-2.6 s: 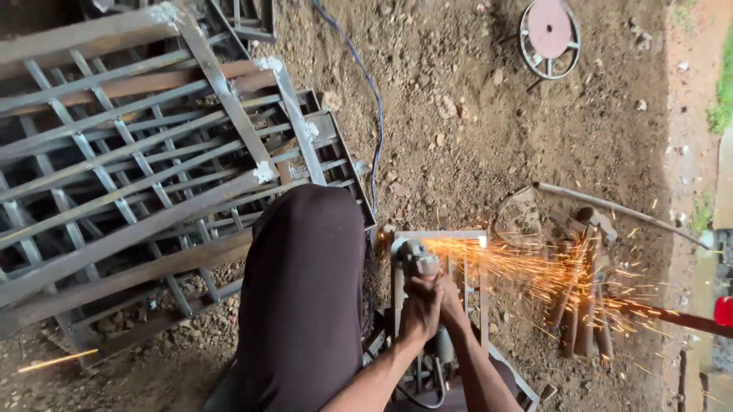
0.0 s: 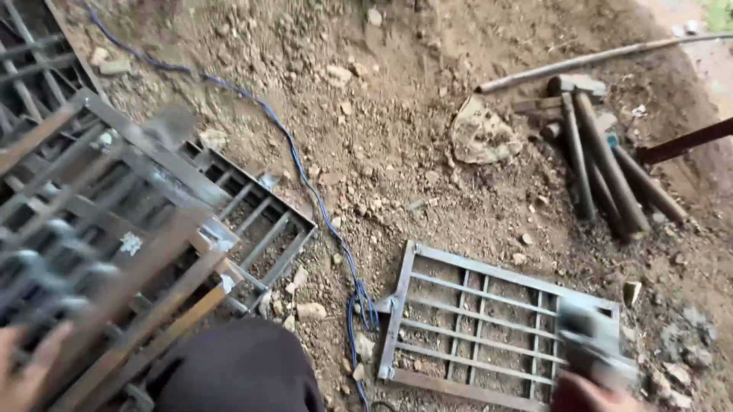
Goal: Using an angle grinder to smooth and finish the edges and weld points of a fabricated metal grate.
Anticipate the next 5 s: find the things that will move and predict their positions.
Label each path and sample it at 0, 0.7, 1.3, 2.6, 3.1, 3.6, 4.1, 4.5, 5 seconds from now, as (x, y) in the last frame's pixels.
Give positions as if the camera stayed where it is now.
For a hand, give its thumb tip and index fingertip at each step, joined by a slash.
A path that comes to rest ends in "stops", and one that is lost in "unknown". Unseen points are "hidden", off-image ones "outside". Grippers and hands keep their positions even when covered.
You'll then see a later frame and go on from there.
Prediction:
angle grinder: (593, 360) (445, 293) (445, 286) (457, 286) (458, 295) (462, 301) (469, 298) (457, 287) (451, 287)
right hand: (571, 367)/(582, 350) (431, 287)/(446, 290) (436, 298)/(450, 295) (447, 299)/(458, 297) (448, 300)/(461, 286) (452, 297)/(460, 284) (452, 297)/(468, 296) (443, 285)/(459, 279) (439, 281)/(453, 284)

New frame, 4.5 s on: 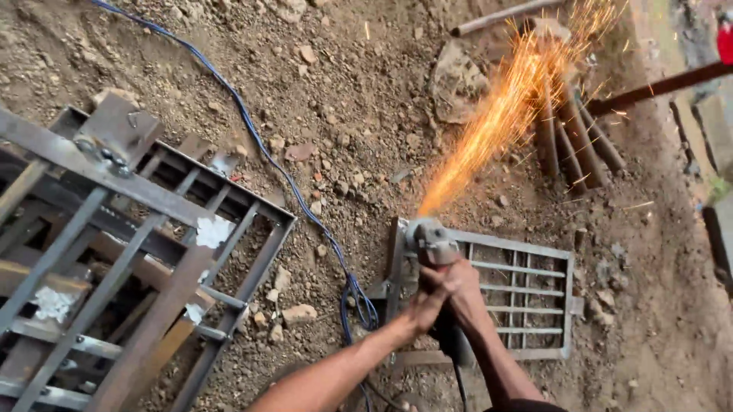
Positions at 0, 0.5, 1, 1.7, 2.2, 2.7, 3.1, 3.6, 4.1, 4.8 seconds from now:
angle grinder: (441, 278) (434, 278) (442, 277) (443, 274) (443, 272) (440, 271) (467, 378) (444, 391) (439, 387) (441, 385)
left hand: (456, 288)/(445, 268) (451, 286)/(445, 272) (454, 285)/(448, 272) (456, 284)/(455, 267) (453, 279)/(453, 267) (454, 286)/(444, 277) (501, 411)/(484, 388) outside/(457, 397) (469, 406)/(452, 394) (464, 405)/(451, 401)
right hand: (423, 271)/(438, 262) (419, 268)/(432, 269) (425, 270)/(440, 266) (427, 267)/(441, 259) (424, 266)/(436, 262) (428, 267)/(437, 268) (448, 380)/(452, 368) (429, 398)/(435, 387) (423, 391)/(430, 384) (425, 387)/(433, 375)

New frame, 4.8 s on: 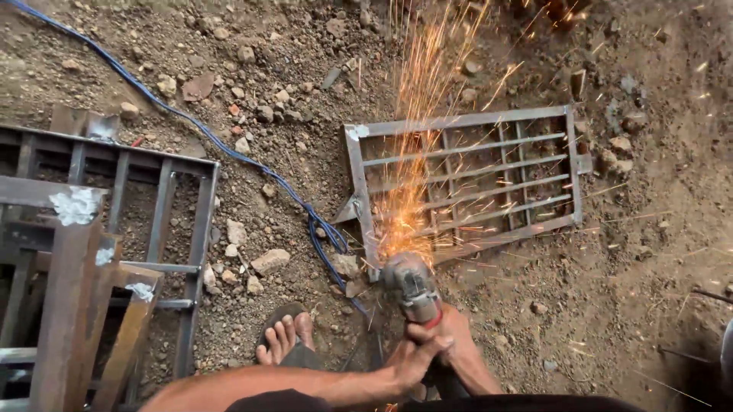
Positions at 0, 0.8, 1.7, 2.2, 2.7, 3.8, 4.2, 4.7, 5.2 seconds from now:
angle grinder: (424, 323) (414, 323) (410, 317) (410, 318) (405, 319) (403, 319) (407, 322) (426, 320) (571, 335)
left hand: (442, 342)/(437, 335) (437, 339)/(435, 331) (432, 336)/(427, 325) (429, 336)/(422, 339) (425, 337)/(420, 325) (426, 338)/(419, 316) (427, 337)/(425, 326) (452, 343)/(449, 340) (508, 291)/(491, 265)
right hand: (407, 329)/(420, 312) (401, 331)/(408, 318) (396, 325)/(405, 313) (394, 325)/(405, 312) (391, 326)/(403, 313) (393, 329)/(405, 314) (394, 329)/(407, 311) (415, 329)/(430, 311) (565, 314)/(568, 317)

